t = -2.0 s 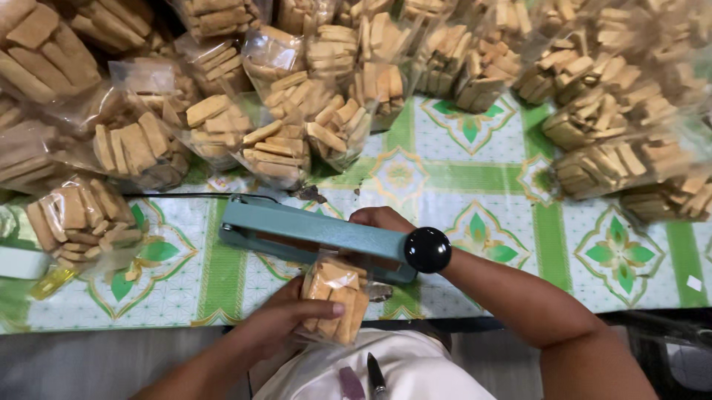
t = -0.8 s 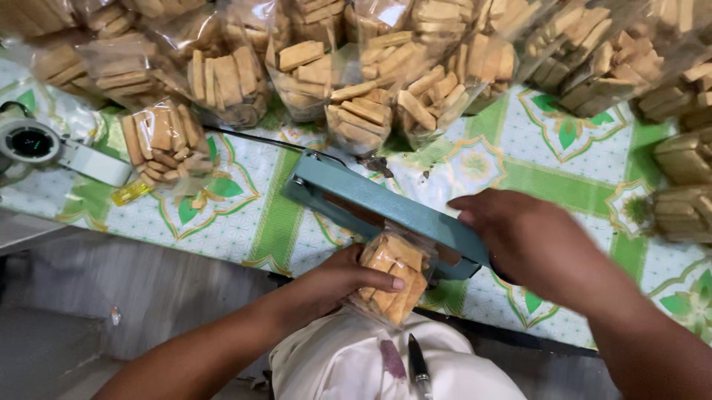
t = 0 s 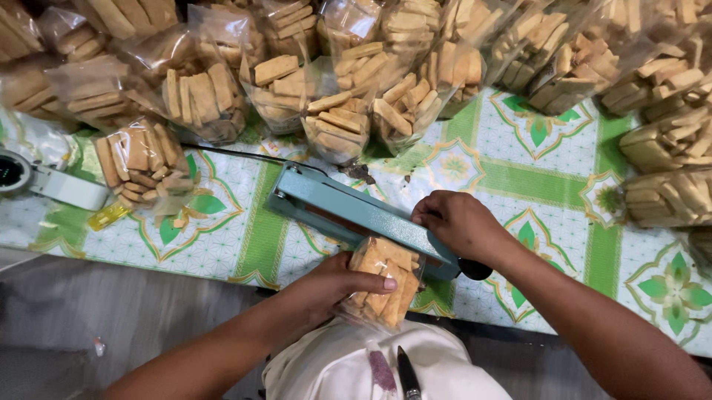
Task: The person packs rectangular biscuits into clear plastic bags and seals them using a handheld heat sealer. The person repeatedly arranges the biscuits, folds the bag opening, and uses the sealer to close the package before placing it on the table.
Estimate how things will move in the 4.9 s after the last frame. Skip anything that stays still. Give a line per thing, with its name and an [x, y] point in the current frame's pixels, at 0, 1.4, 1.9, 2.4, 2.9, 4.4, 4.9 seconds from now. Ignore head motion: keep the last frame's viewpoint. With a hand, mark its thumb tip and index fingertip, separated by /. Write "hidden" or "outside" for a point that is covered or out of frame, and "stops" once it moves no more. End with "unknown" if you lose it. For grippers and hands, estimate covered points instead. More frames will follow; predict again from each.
clear bag of biscuits: [384, 282] [377, 285] [377, 282] [374, 285] [372, 287] [359, 302] [358, 95]
teal heat sealer with black knob: [365, 220] [364, 213] [360, 216] [378, 204] [368, 233] stops
left hand: [392, 284]/[402, 266] [378, 307]/[369, 266] [382, 296]/[374, 260] [378, 295]/[379, 263] [379, 294]/[377, 266] [350, 310]/[344, 302] outside
right hand: [421, 219]/[419, 217] [442, 189]/[438, 194] [436, 201]/[435, 213] [433, 217]/[424, 220] [391, 229]/[392, 225] [387, 305]/[383, 300] [440, 287]/[440, 283]

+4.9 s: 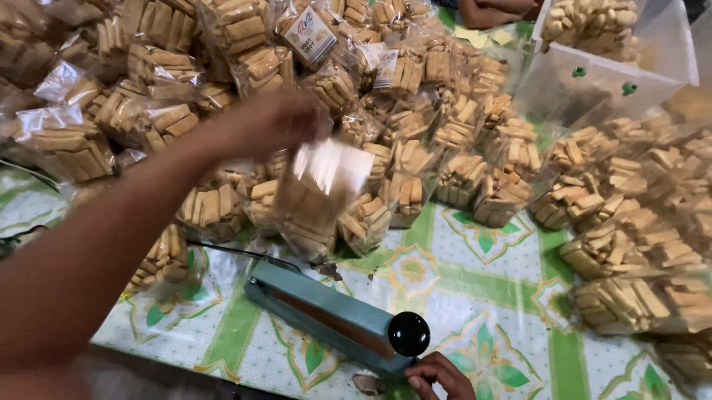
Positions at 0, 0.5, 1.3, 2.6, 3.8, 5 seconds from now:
clear bag of biscuits: hidden hidden hidden hidden [523, 299] [549, 367]
small broken biscuit piece: [167, 302] [166, 303] [165, 305] [323, 374] outside hidden
right hand: [413, 380]/[413, 375] [436, 372]/[436, 369] [501, 343]/[500, 337] [553, 86]/[640, 31] [587, 297]/[588, 293] [547, 373]/[566, 355]

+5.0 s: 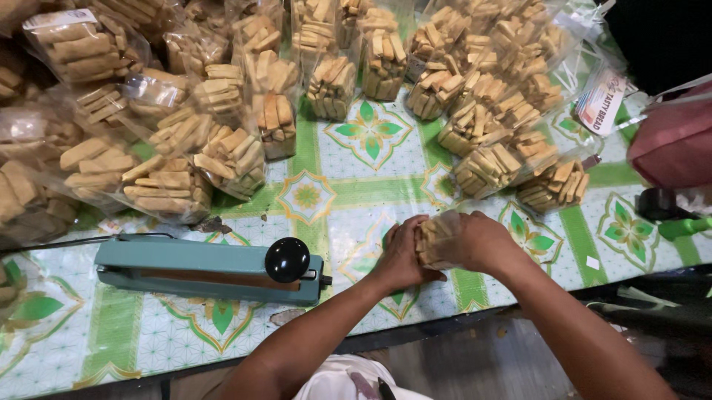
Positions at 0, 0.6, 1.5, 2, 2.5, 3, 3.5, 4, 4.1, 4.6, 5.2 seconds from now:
rectangular biscuit stick: hidden hidden hidden hidden hidden hidden hidden [466, 227] [466, 227] [433, 241] [431, 236]
right hand: [437, 248]/[449, 228] [451, 240]/[448, 218] [438, 258]/[434, 226] [432, 257]/[422, 233] [462, 238]/[461, 231] [471, 250]/[470, 252] [466, 240]/[478, 242] [471, 232]/[482, 233] [477, 232]/[483, 227] [455, 251]/[450, 248] [452, 246]/[452, 223]

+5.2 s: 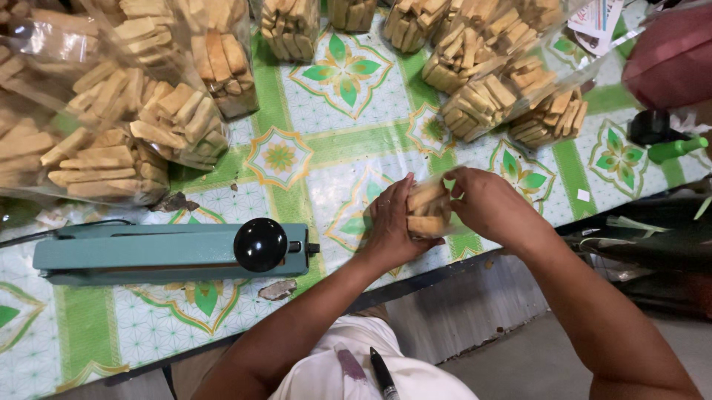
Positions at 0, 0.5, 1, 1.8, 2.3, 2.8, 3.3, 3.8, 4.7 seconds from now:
clear bag of biscuits: [428, 210] [430, 208] [428, 210] [424, 216] [424, 214] [424, 211] [426, 214] [434, 222] [411, 227]
rectangular biscuit stick: [426, 196] [425, 195] [461, 201] hidden hidden hidden hidden hidden hidden
left hand: [442, 245]/[409, 177] [438, 243]/[411, 177] [436, 247]/[413, 180] [435, 256]/[403, 175] [433, 252]/[409, 175] [428, 249]/[417, 179] [432, 258]/[419, 184] [434, 265]/[411, 183] [413, 270]/[387, 191]
right hand: [449, 205]/[448, 178] [438, 201]/[448, 180] [466, 206]/[459, 184] [433, 231]/[417, 201] [428, 220]/[433, 191] [436, 235]/[427, 192] [440, 232]/[438, 206] [483, 220]/[447, 190] [499, 224]/[469, 187]

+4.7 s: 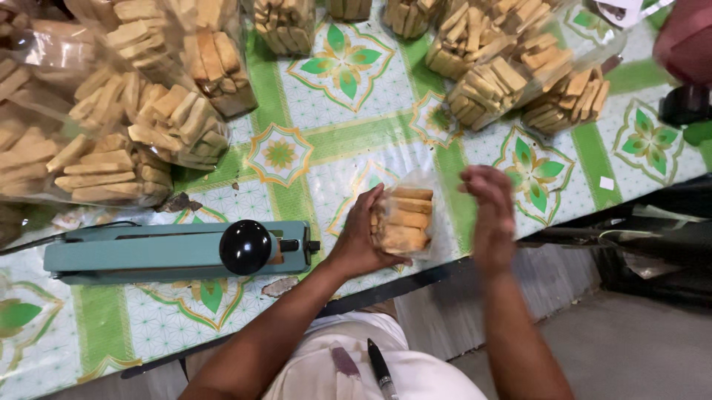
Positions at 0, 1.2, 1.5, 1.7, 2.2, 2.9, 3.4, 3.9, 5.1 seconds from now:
clear bag of biscuits: [405, 221] [401, 225] [394, 241] [376, 277] [355, 292] [361, 263] [368, 255] [371, 245] [357, 243]
left hand: [409, 265]/[380, 185] [406, 274]/[378, 193] [396, 274]/[367, 209] [375, 310]/[347, 240] [362, 316]/[334, 256] [374, 299]/[340, 225] [377, 284]/[348, 218] [381, 289]/[347, 205] [372, 295]/[331, 209]
right hand: [486, 219]/[458, 180] [438, 241]/[419, 196] [460, 250]/[417, 204] [513, 313]/[458, 239] [383, 273]/[387, 269] [372, 269]/[369, 248] [387, 267]/[365, 242] [430, 258]/[425, 249] [419, 272]/[415, 198]

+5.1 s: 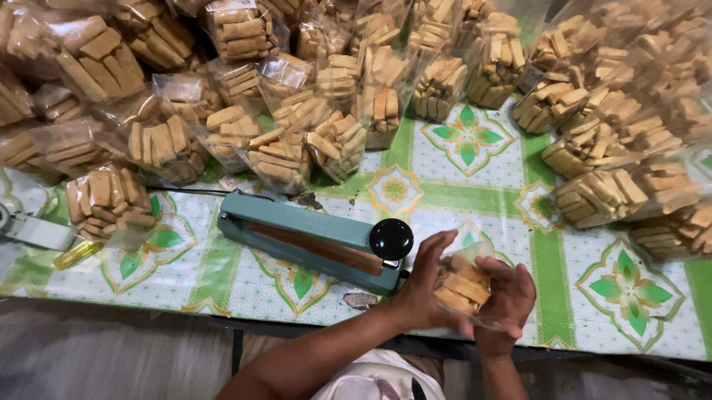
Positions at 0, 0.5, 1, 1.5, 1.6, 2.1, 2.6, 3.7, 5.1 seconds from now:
clear bag of biscuits: [465, 286] [454, 285] [456, 287] [451, 290] [460, 297] [466, 297] [474, 302] [465, 302] [478, 303]
left hand: [470, 337]/[454, 245] [78, 260]/[47, 249] [75, 257]/[46, 245] unknown
right hand: [522, 334]/[527, 266] [537, 302]/[537, 263] [544, 312]/[539, 271] [554, 317]/[548, 275] [554, 320]/[547, 274] [485, 330]/[513, 269] [524, 301]/[506, 267] [490, 340]/[502, 316] [499, 309]/[506, 305]

